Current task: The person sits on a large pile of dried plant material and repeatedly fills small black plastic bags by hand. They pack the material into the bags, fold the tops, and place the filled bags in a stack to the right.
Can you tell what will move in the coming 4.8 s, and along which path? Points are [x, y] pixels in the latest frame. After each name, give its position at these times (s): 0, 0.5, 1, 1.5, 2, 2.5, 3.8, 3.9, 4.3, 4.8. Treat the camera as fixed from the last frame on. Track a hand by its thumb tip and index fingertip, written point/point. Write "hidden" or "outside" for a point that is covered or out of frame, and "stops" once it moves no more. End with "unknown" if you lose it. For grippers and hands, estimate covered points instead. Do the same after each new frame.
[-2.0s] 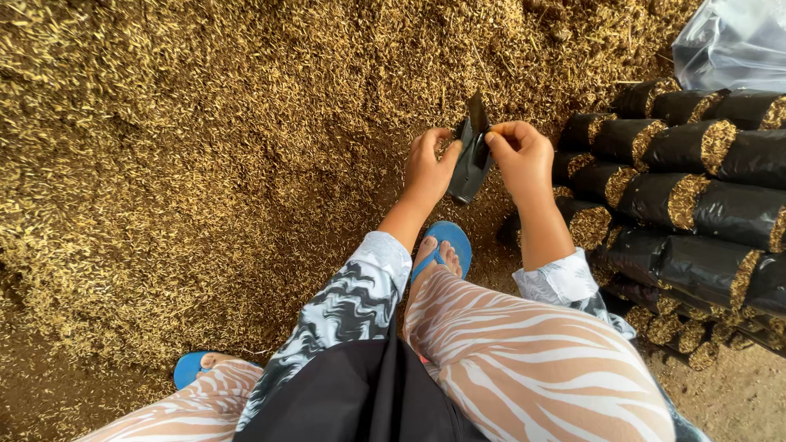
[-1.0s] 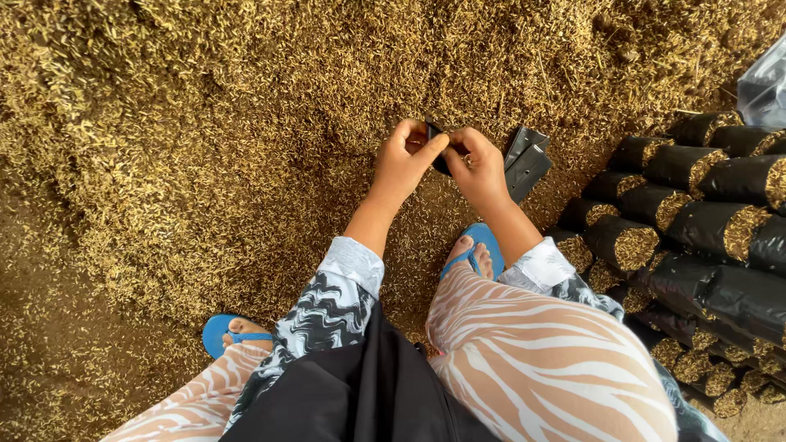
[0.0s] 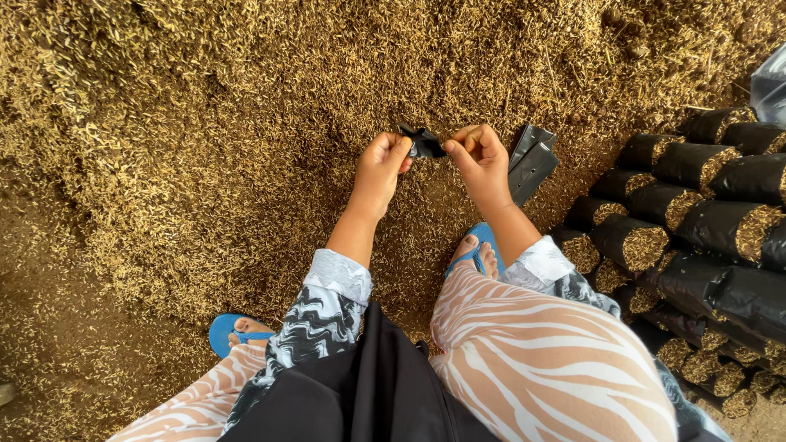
small black plastic planting bag: [424, 142] [423, 147] [433, 140] [434, 145] [436, 150] [418, 138] [420, 135] [416, 145] [402, 144] [396, 155]
left hand: [409, 140]/[410, 149] [415, 150]/[408, 152] [418, 156]/[404, 146] [423, 160]/[415, 145] [409, 145]/[389, 117] [381, 133]/[380, 134] [384, 110]/[383, 131] [397, 107]/[384, 125] [380, 132]/[374, 135] [412, 167]/[391, 134]
right hand: [448, 143]/[467, 148] [442, 143]/[450, 142] [452, 156]/[455, 136] [453, 154]/[459, 135] [453, 149]/[460, 120] [454, 122]/[463, 119] [406, 170]/[412, 163] [404, 179]/[404, 166] [396, 171]/[396, 154] [400, 134]/[382, 149]

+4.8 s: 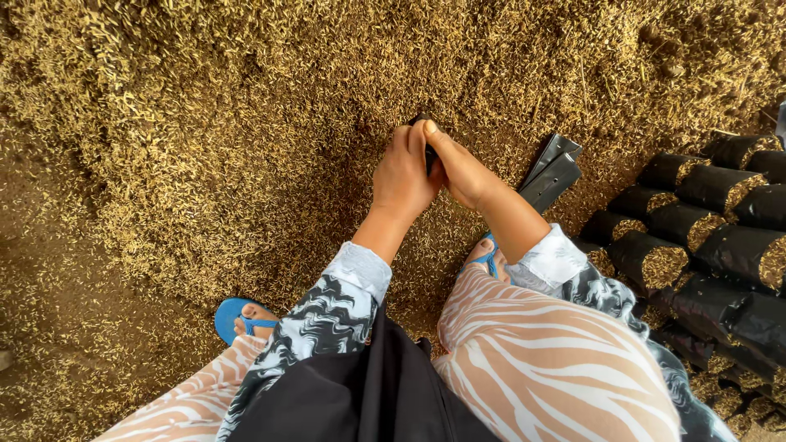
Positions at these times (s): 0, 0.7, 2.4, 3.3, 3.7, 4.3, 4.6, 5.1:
small black plastic planting bag: [425, 145] [385, 128] [398, 120] [374, 169] [372, 167] [374, 163] [365, 165] [361, 166]
left hand: [440, 158]/[423, 122] [366, 113]/[359, 114] [381, 100]/[374, 101] [358, 154]/[350, 154] [355, 150]/[348, 151] [357, 148]/[350, 148] [346, 151]/[338, 150] [343, 151]/[337, 150]
right hand: [432, 124]/[410, 138] [408, 206]/[396, 191] outside [475, 60]/[511, 35] outside [420, 72]/[437, 42] [404, 160]/[392, 122] [462, 107]/[463, 80]

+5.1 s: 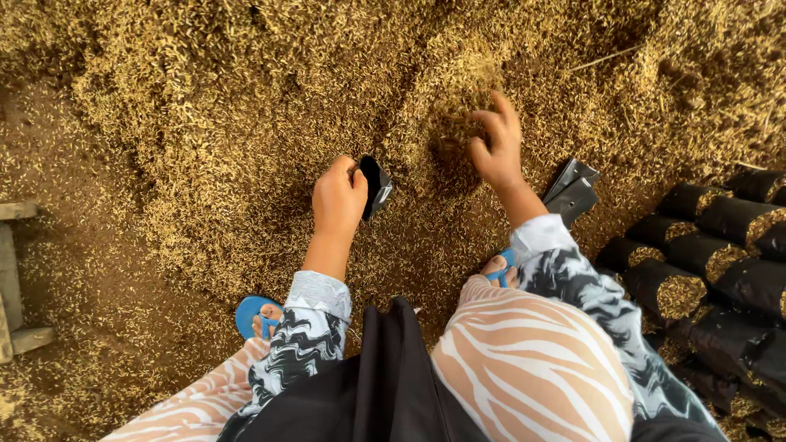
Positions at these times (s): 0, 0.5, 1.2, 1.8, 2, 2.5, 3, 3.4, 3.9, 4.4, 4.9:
small black plastic planting bag: [376, 187] [376, 179] [394, 159] [379, 175] [380, 176] [399, 183] [426, 196] [418, 183] [399, 178] [401, 178] [406, 175]
left hand: [360, 172]/[354, 171] [361, 165]/[355, 165] [372, 143]/[372, 141] [357, 162]/[356, 160] [360, 164]/[359, 162] [381, 174]/[381, 172] [391, 194]/[392, 194] [393, 188]/[390, 190] [384, 171]/[381, 174] [385, 166]/[382, 165] [384, 169]/[381, 165]
right hand: [472, 136]/[474, 112] [443, 133]/[446, 104] [481, 182]/[463, 178] [430, 187]/[419, 186] [420, 180]/[417, 173] [417, 171]/[425, 146] [447, 188]/[459, 162] [426, 163]/[439, 149] [421, 155]/[420, 105] [410, 145]/[414, 124] [418, 152]/[417, 143]

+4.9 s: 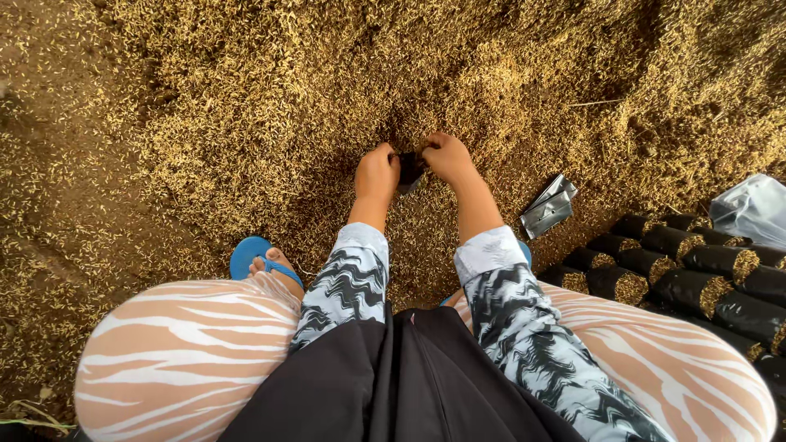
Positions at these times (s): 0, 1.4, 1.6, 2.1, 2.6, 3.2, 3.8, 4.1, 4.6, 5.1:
left hand: [394, 158]/[392, 155] [399, 161]/[392, 155] [397, 161]/[391, 155] [407, 154]/[399, 127] [414, 134]/[414, 134] [397, 154]/[397, 158] [393, 188]/[384, 186] [394, 184]/[389, 180] stops
right hand: [426, 154]/[423, 147] [425, 158]/[417, 144] [416, 157]/[410, 149] [424, 149]/[417, 146] [430, 147]/[428, 143] [542, 150]/[568, 139] [439, 180]/[447, 156] [418, 157]/[419, 152] [434, 159]/[422, 141] [438, 190]/[432, 186]

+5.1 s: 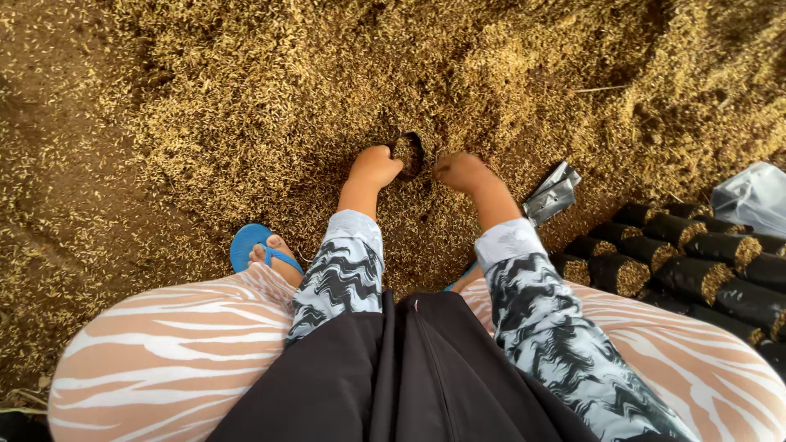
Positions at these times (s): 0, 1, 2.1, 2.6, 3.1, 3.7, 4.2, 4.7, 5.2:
right hand: [440, 174]/[433, 171] [436, 167]/[430, 130] [420, 181]/[399, 160] [417, 182]/[407, 168] [412, 166]/[426, 154] [417, 170]/[407, 145] [408, 180]/[399, 152] [415, 148]/[426, 146] [423, 173]/[440, 146]

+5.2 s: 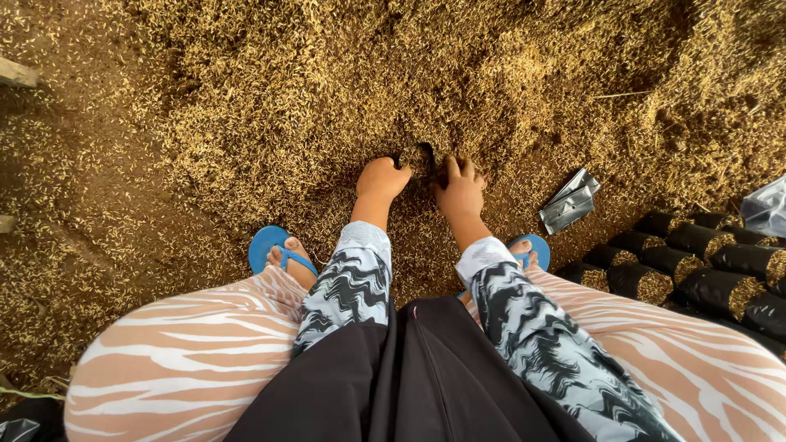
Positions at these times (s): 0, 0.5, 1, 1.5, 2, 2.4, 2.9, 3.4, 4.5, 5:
right hand: [435, 183]/[453, 156] [437, 160]/[436, 151] [432, 179]/[409, 159] [461, 136]/[457, 117] [451, 165]/[445, 146] [430, 163]/[426, 147] [425, 194]/[410, 157] [452, 176]/[466, 150] [430, 158]/[420, 140] [424, 189]/[411, 159]

